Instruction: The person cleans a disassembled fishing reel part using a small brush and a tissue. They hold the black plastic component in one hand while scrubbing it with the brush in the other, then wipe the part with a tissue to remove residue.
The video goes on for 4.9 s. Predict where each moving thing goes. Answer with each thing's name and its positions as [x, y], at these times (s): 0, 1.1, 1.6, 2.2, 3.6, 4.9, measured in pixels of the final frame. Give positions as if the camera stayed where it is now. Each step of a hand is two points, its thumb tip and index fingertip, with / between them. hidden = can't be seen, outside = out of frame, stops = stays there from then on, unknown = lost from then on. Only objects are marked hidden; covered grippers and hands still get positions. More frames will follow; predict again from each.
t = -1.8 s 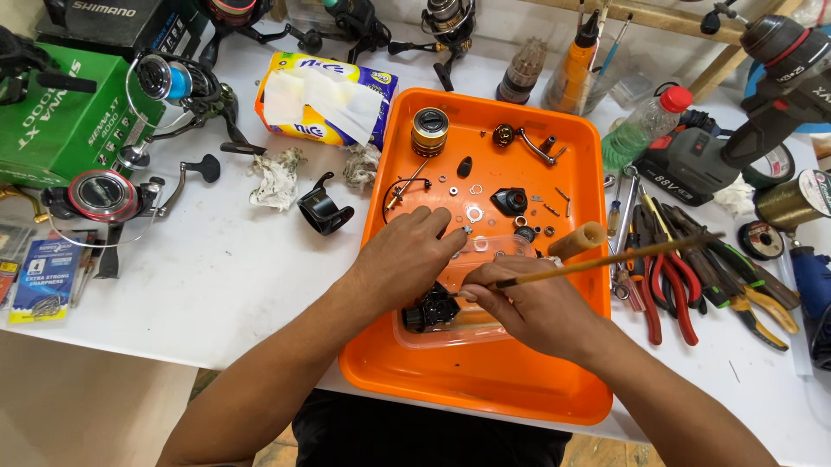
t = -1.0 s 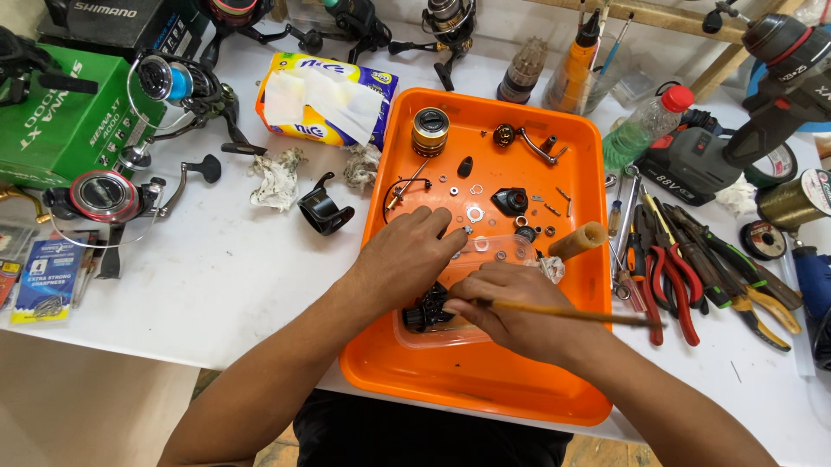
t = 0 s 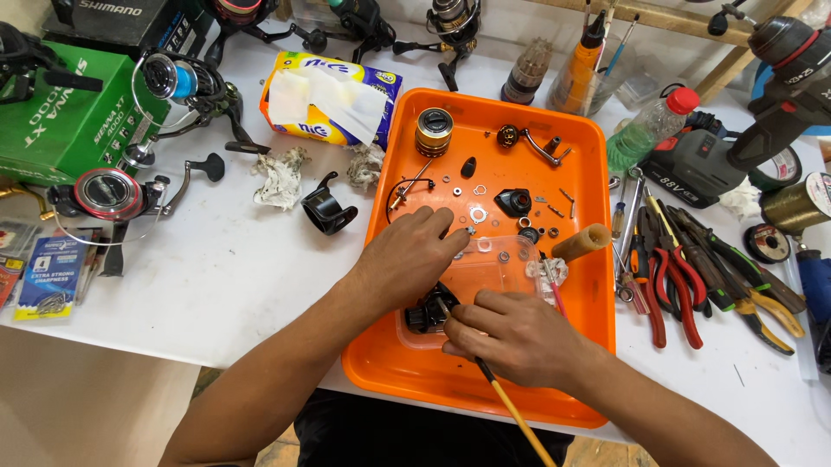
long wooden-handled paintbrush: [500, 392] [555, 320] [551, 281] [536, 272] [581, 350] [541, 365]
right hand: [443, 344]/[451, 328] [445, 323]/[447, 322] [461, 310]/[467, 310] [461, 308]/[471, 312] [460, 319]/[468, 325] [451, 325]/[449, 319]

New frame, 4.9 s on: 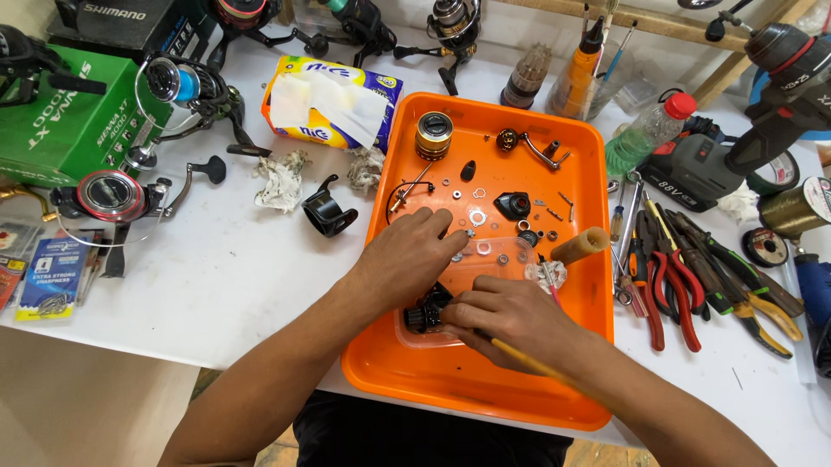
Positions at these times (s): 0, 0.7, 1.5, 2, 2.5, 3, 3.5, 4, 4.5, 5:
long wooden-handled paintbrush: [539, 367] [565, 277] [552, 339] [542, 321] [544, 291] [540, 326] [544, 385] [567, 359] [555, 340] [610, 271]
right hand: [449, 327]/[447, 321] [454, 300]/[456, 300] [443, 315]/[446, 314] [442, 317]/[449, 314] [473, 307]/[482, 313] [438, 312]/[451, 314] [443, 328]/[450, 325] [447, 324]/[445, 319] [443, 320]/[448, 317] [473, 291]/[474, 298]

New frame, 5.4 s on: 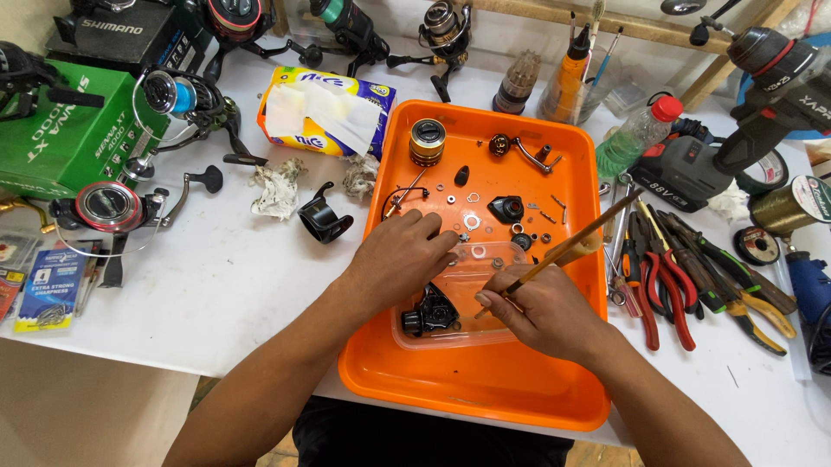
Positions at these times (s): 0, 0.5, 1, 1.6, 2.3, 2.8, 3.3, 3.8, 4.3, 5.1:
long wooden-handled paintbrush: [558, 253] [546, 259] [552, 262] [566, 253] [622, 267] [636, 286] [639, 300] [627, 293] [612, 272] [577, 377]
black fishing reel body: [431, 314] [429, 313] [429, 312] [436, 305] [463, 278] [473, 282] [481, 276] [481, 280] [457, 259] [469, 274]
left hand: [450, 252]/[445, 243] [437, 269]/[448, 253] [413, 293]/[424, 283] [421, 289]/[425, 279] [447, 254]/[429, 262] [443, 263]/[451, 274] [451, 283]/[451, 286] [455, 294]/[451, 308] [438, 263]/[430, 254] [462, 268]/[449, 256]
right hand: [480, 293]/[487, 305] [484, 294]/[496, 303] [489, 291]/[498, 301] [494, 288]/[504, 298] [512, 282]/[501, 289] [513, 291]/[514, 293] [517, 291]/[519, 295] [513, 294]/[527, 303] [510, 290]/[510, 294] [497, 323]/[498, 303]

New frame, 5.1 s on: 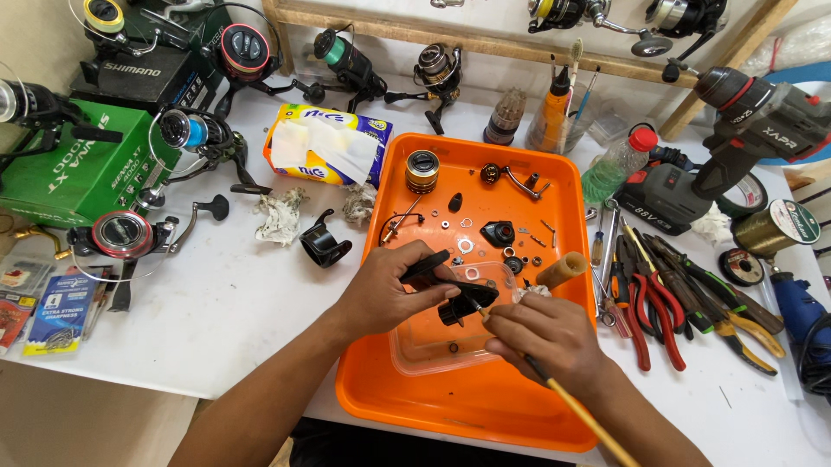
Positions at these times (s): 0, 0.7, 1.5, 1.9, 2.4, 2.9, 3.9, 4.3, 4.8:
long wooden-handled paintbrush: [565, 396] [589, 323] [571, 393] [570, 355] [610, 379] [635, 330] [659, 340] [661, 333] [558, 300]
left hand: [455, 292]/[443, 280] [449, 284]/[439, 274] [456, 288]/[452, 264] [455, 284]/[450, 266] [451, 279]/[441, 263] [452, 284]/[441, 275] [449, 286]/[437, 277] [448, 287]/[434, 276] [445, 278]/[440, 250]
right hand: [488, 344]/[489, 325] [490, 327]/[497, 332] [485, 333]/[479, 326] [488, 323]/[481, 317] [510, 331]/[497, 322] [513, 316]/[499, 319] [523, 312]/[500, 312] [526, 310]/[503, 309] [491, 323]/[501, 330]

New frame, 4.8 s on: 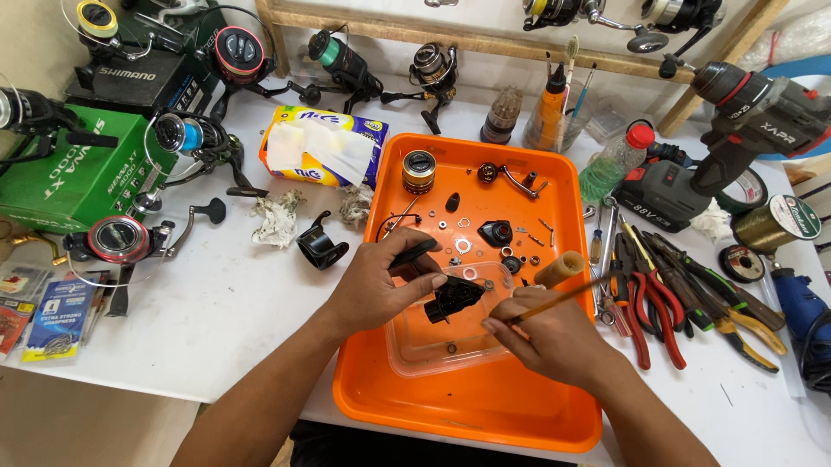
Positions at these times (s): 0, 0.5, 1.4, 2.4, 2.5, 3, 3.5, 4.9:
long wooden-handled paintbrush: [556, 300] [640, 363] [568, 385] [501, 413] [502, 409] [511, 404] [517, 398] [565, 368]
left hand: [441, 279]/[436, 250] [445, 282]/[451, 237] [456, 302]/[478, 284] [465, 320]/[490, 301] [466, 321]/[490, 301] [472, 343]/[484, 295] [474, 340]/[484, 293] [443, 282]/[459, 256]
right hand: [488, 323]/[499, 330] [495, 328]/[491, 323] [481, 344]/[475, 332] [455, 360]/[464, 343] [452, 360]/[465, 345] [461, 360]/[474, 343] [468, 338]/[480, 330] [469, 343]/[473, 343]

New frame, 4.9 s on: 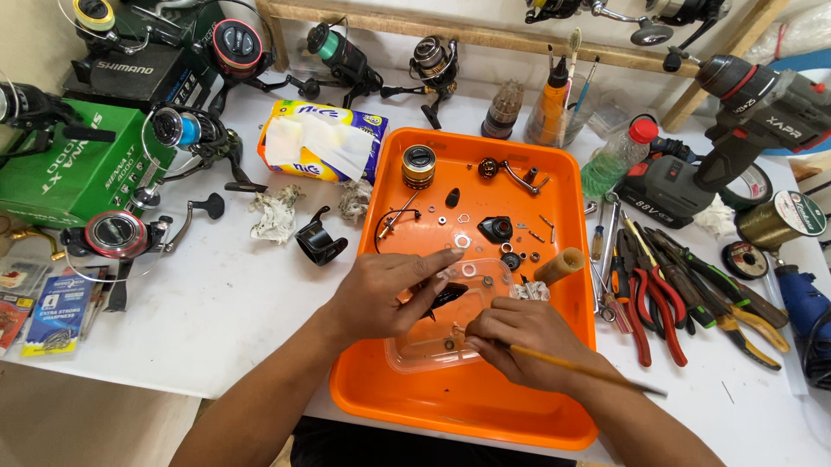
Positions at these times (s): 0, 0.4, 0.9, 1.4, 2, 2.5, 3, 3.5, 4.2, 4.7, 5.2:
long wooden-handled paintbrush: [565, 365] [589, 378] [571, 393] [630, 380] [584, 379] [520, 303] [625, 379] [594, 383] [635, 352] [616, 331] [608, 369]
left hand: [441, 278]/[458, 252] [442, 276]/[450, 237] [433, 264]/[443, 228] [446, 279]/[457, 246] [445, 280]/[456, 245] [430, 265]/[441, 228] [440, 272]/[449, 232] [437, 266]/[445, 230] [437, 268]/[444, 231] [445, 282]/[459, 256] [445, 284]/[464, 260]
right hand: [467, 339]/[472, 339] [491, 337]/[484, 326] [494, 341]/[489, 329] [489, 327]/[478, 317] [483, 329]/[481, 318] [481, 320]/[497, 333] [488, 333]/[481, 320] [491, 321]/[493, 311] [499, 312]/[487, 308] [489, 313]/[475, 313] [481, 323]/[476, 314]

